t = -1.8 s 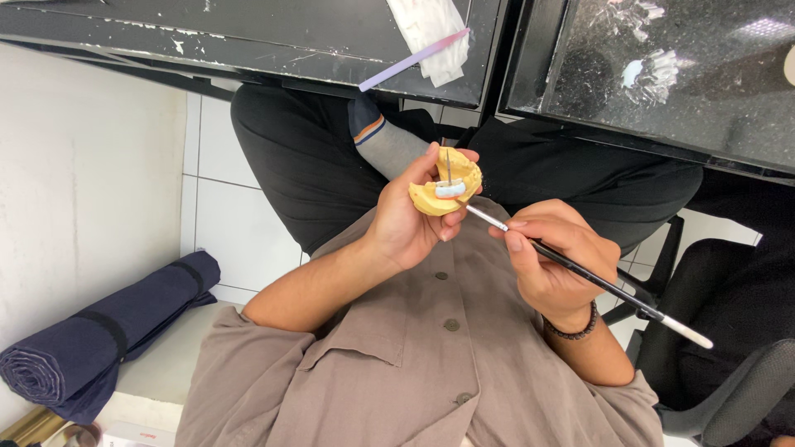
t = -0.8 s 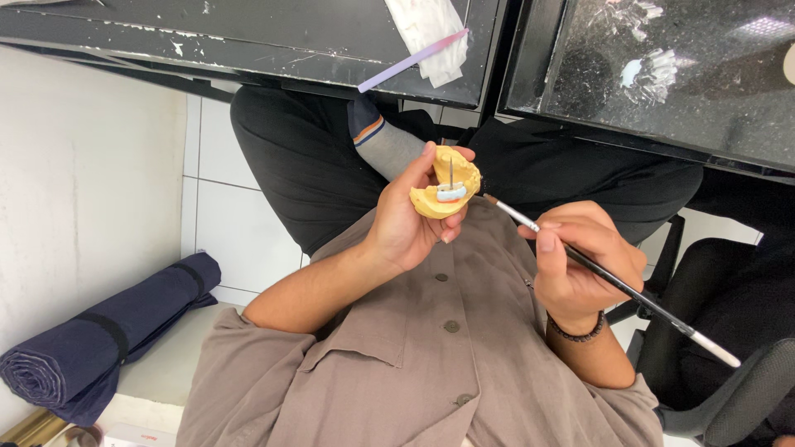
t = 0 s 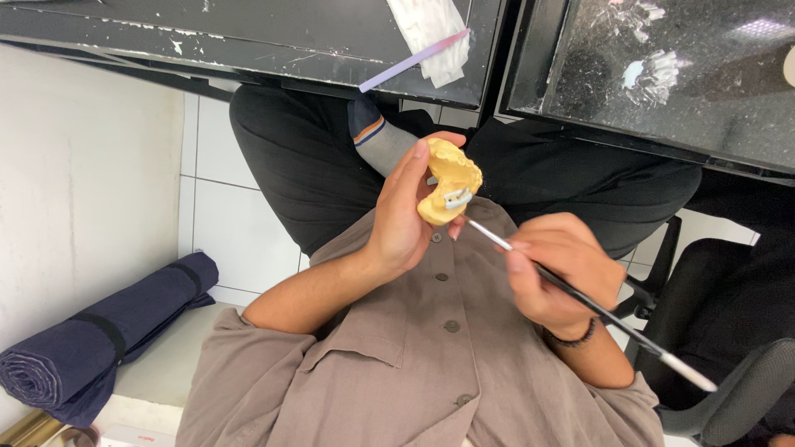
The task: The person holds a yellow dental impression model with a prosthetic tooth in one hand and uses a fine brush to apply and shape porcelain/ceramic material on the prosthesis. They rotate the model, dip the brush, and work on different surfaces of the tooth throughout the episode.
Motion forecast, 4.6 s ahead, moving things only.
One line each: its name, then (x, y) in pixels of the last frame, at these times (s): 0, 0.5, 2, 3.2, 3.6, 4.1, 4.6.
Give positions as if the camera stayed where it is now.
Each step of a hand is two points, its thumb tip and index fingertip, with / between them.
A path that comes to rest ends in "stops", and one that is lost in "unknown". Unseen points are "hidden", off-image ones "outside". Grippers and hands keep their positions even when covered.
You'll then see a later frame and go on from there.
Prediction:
yellow dental model with prosthetic teeth: (451, 181) (461, 231) (402, 190) (376, 184) (371, 160) (395, 143) (438, 152)
fine brush with black handle: (586, 302) (653, 291) hidden (474, 100) (480, 98) (507, 159) (518, 176)
left hand: (417, 146)/(463, 141) (462, 244)/(489, 195) (378, 173)/(402, 135) (358, 187)/(370, 142) (314, 137)/(371, 109) (359, 167)/(380, 94) (383, 193)/(399, 123)
right hand: (517, 242)/(528, 240) (579, 254)/(590, 247) (629, 344)/(642, 341) (468, 102)/(462, 78) (471, 92)/(474, 83) (457, 194)/(489, 157) (448, 207)/(507, 183)

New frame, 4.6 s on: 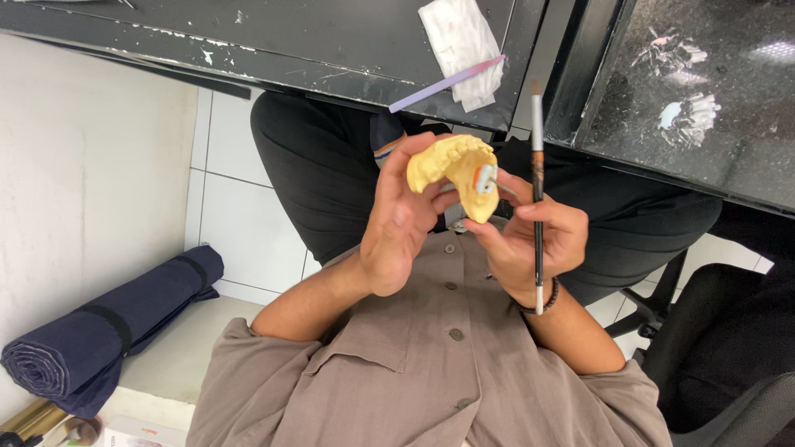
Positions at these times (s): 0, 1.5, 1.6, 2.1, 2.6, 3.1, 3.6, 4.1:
yellow dental model with prosthetic teeth: (460, 171) (462, 228) (461, 225) (468, 228) (457, 220) (459, 239) (463, 254) (463, 255)
fine brush with black handle: (538, 199) (539, 209) (538, 207) (540, 202) (616, 214) (623, 329) (597, 351) (599, 354)
left hand: (405, 212)/(423, 140) (454, 282)/(466, 198) (454, 271)/(471, 200) (471, 284)/(481, 197) (471, 281)/(468, 185) (482, 306)/(464, 188) (489, 316)/(465, 198) (490, 313)/(464, 202)
right hand: (464, 224)/(527, 205) (511, 222)/(534, 215) (509, 217)/(531, 211) (514, 208)/(532, 202) (639, 242)/(606, 185) (573, 283)/(593, 268) (517, 274)/(551, 278) (523, 272)/(547, 281)

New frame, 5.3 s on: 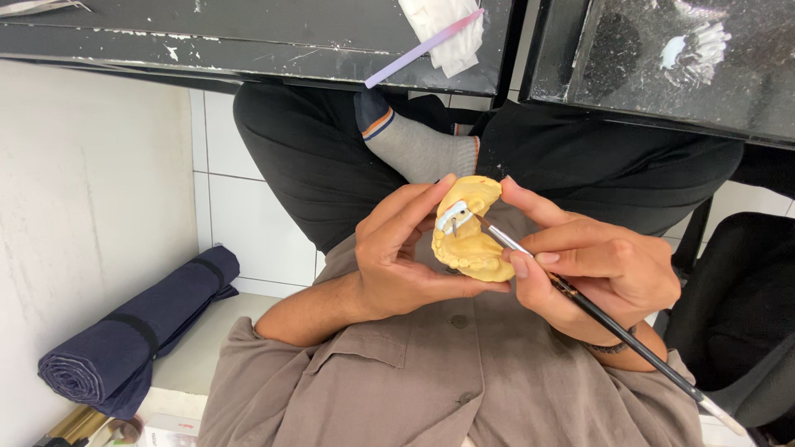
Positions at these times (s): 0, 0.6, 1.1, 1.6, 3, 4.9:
yellow dental model with prosthetic teeth: (463, 231) (460, 231) (461, 229) (460, 229) (388, 183) (381, 173)
fine brush with black handle: (611, 325) (619, 310) (619, 311) (617, 311) (517, 126) hidden
left hand: (495, 284)/(453, 175) (489, 291)/(455, 177) (491, 289)/(456, 174) (491, 288)/(454, 173) (400, 243)/(396, 159) (409, 228)/(385, 142)
right hand: (524, 246)/(549, 252) (519, 232)/(548, 244) (518, 229)/(547, 241) (515, 230)/(544, 242) (507, 108)/(510, 95) outside

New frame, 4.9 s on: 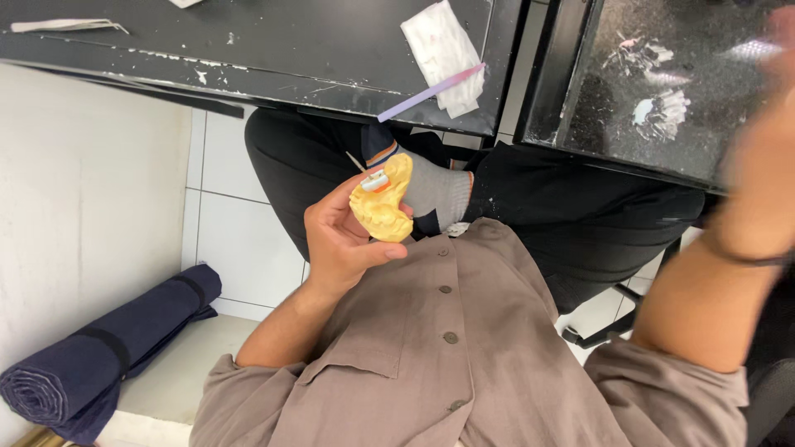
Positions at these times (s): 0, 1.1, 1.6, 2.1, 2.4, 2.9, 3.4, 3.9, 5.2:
yellow dental model with prosthetic teeth: (381, 200) (403, 214) (435, 241) (447, 260) (447, 257) (448, 255) (458, 247) stops
fine brush with black handle: hidden (586, 191) (598, 291) (614, 341) (612, 345) (608, 342) (628, 352) (622, 353) (617, 353)
left hand: (405, 253)/(386, 171) (427, 274)/(409, 178) (467, 292)/(426, 186) (470, 296)/(437, 217) (469, 292)/(439, 215) (467, 286)/(439, 213) (460, 270)/(445, 222) stops
right hand: (736, 36)/(740, 41) (551, 150)/(570, 149) (532, 252)/(531, 240) (520, 285)/(546, 280) (508, 285)/(540, 278) (504, 280)/(535, 274) (523, 289)/(551, 285) (508, 286)/(540, 281) (508, 287)/(544, 286)

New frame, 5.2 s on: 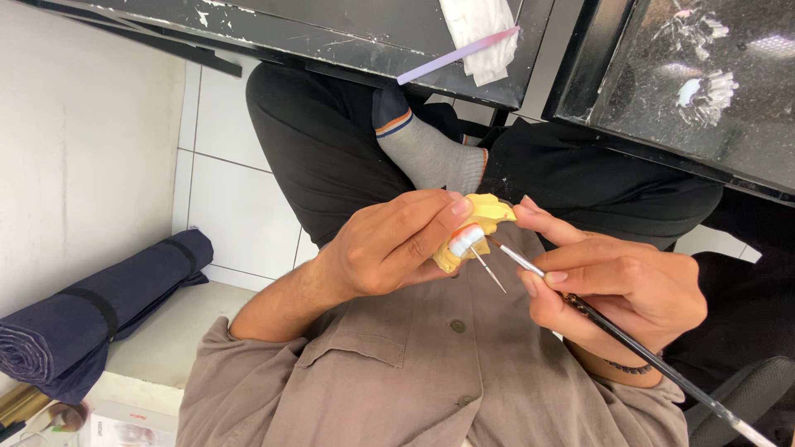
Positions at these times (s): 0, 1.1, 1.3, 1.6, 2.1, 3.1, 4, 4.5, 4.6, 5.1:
yellow dental model with prosthetic teeth: (471, 227) (470, 228) (472, 228) (471, 229) (472, 230) (464, 241) (465, 250) stops
fine brush with black handle: (631, 344) (630, 345) (630, 345) (637, 348) (633, 346) (605, 351) (584, 339) (584, 339) (584, 339) (627, 320)
left hand: (468, 247)/(464, 203) (469, 242)/(465, 205) (469, 247)/(465, 206) (468, 248)/(465, 206) (469, 247)/(466, 207) (474, 271)/(458, 199) (473, 314)/(473, 204) (472, 316)/(471, 203) (472, 315)/(471, 204) (460, 315)/(484, 218)
right hand: (521, 271)/(559, 271) (520, 274)/(559, 271) (521, 275)/(560, 272) (533, 280)/(566, 273) (525, 280)/(558, 269) (517, 286)/(551, 277) (505, 259)/(540, 263) (505, 261)/(540, 265) (505, 262)/(539, 266) (557, 256)/(580, 260)

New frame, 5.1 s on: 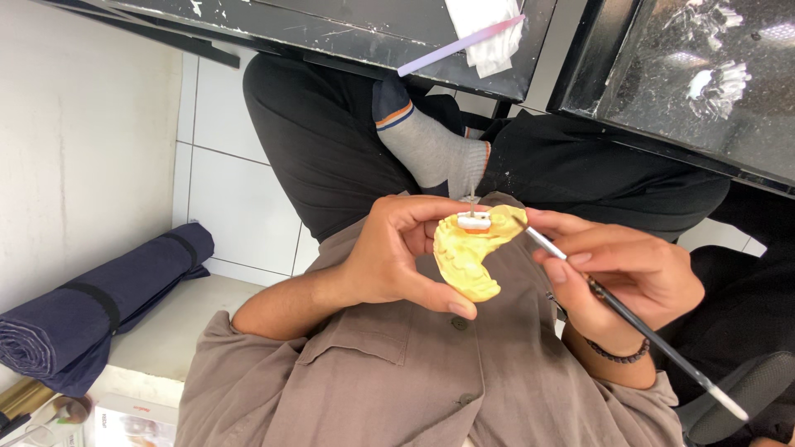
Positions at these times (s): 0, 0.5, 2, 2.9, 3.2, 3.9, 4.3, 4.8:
yellow dental model with prosthetic teeth: (470, 250) (475, 250) (445, 231) (425, 285) (428, 285) (430, 282) stops
fine brush with black handle: (630, 317) (616, 345) (586, 251) (571, 377) (572, 377) (571, 373) (566, 373) (561, 373)
left hand: (461, 310)/(486, 212) (484, 313)/(486, 194) (403, 163)/(487, 200) (267, 332)/(442, 301) (276, 345)/(446, 299) (287, 352)/(449, 296) (296, 367)/(455, 298) (304, 377)/(455, 299)
right hand: (560, 252)/(583, 255) (543, 283)/(567, 282) (515, 235)/(543, 214) (474, 328)/(501, 320) (470, 328)/(492, 316) (467, 322)/(487, 309) stops

